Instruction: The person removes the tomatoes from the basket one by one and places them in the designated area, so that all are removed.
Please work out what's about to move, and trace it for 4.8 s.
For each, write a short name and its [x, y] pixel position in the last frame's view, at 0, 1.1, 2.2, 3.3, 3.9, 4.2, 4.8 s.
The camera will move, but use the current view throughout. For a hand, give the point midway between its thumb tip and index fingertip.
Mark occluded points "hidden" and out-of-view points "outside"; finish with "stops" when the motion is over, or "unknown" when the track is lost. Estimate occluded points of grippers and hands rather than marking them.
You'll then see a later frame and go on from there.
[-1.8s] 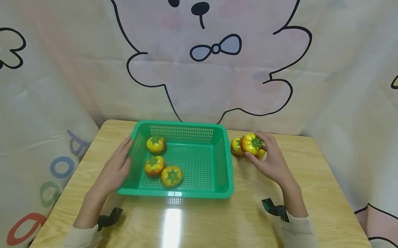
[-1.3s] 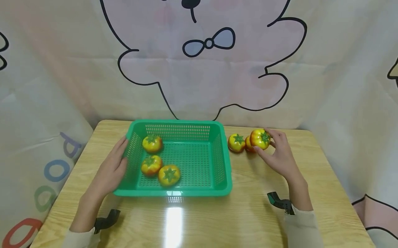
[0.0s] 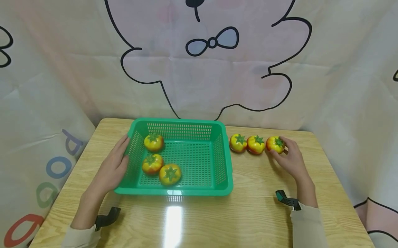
right hand: [280, 144] [277, 145] [279, 142] [268, 142] [253, 142] [243, 143] [218, 144]

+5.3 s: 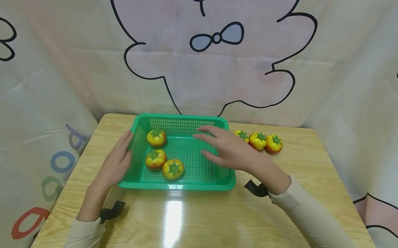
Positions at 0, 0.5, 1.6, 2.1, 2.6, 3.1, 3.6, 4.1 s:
yellow-red tomato: [173, 169] [173, 169] [173, 169] [171, 171] [174, 166] [182, 154] [192, 149] [205, 145]
right hand: [199, 146] [183, 154] [169, 171] [170, 170] [173, 167] [180, 156] [191, 150] [205, 147]

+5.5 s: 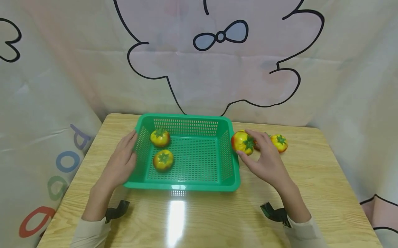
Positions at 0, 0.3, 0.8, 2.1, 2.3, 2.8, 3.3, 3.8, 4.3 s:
yellow-red tomato: [243, 143] [248, 145] [252, 151] [247, 156] [247, 156] [247, 157] [246, 157] stops
right hand: [246, 143] [252, 145] [255, 150] [249, 156] [248, 156] [249, 157] [249, 156] stops

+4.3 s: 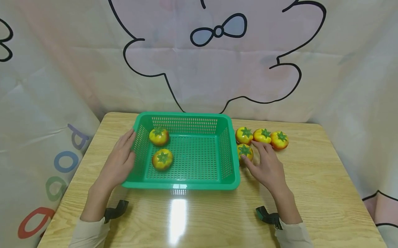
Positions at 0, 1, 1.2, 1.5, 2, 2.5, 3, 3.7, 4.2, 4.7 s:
right hand: [251, 150] [250, 148] [247, 148] [243, 148] [227, 142] [206, 141] [187, 141] [169, 148] [164, 162] [162, 166]

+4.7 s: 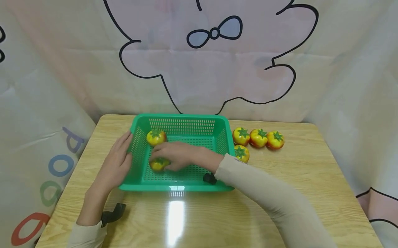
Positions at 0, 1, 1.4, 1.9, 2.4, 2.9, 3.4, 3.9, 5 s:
yellow-red tomato: [160, 163] [161, 162] [164, 161] [164, 162] [163, 162] [163, 162] [164, 162] [166, 157] [182, 155]
right hand: [159, 167] [160, 165] [163, 162] [163, 166] [162, 166] [162, 165] [162, 165] [165, 160] [180, 157]

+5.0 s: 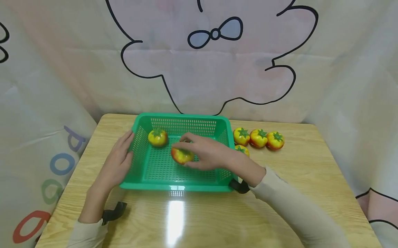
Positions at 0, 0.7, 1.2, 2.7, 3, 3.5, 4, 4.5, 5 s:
yellow-red tomato: [182, 154] [189, 153] [195, 155] [234, 146] [244, 145] [257, 145] [261, 147] [262, 151] [259, 154]
right hand: [180, 157] [188, 155] [195, 158] [236, 149] [246, 149] [260, 148] [263, 149] [264, 152] [262, 154]

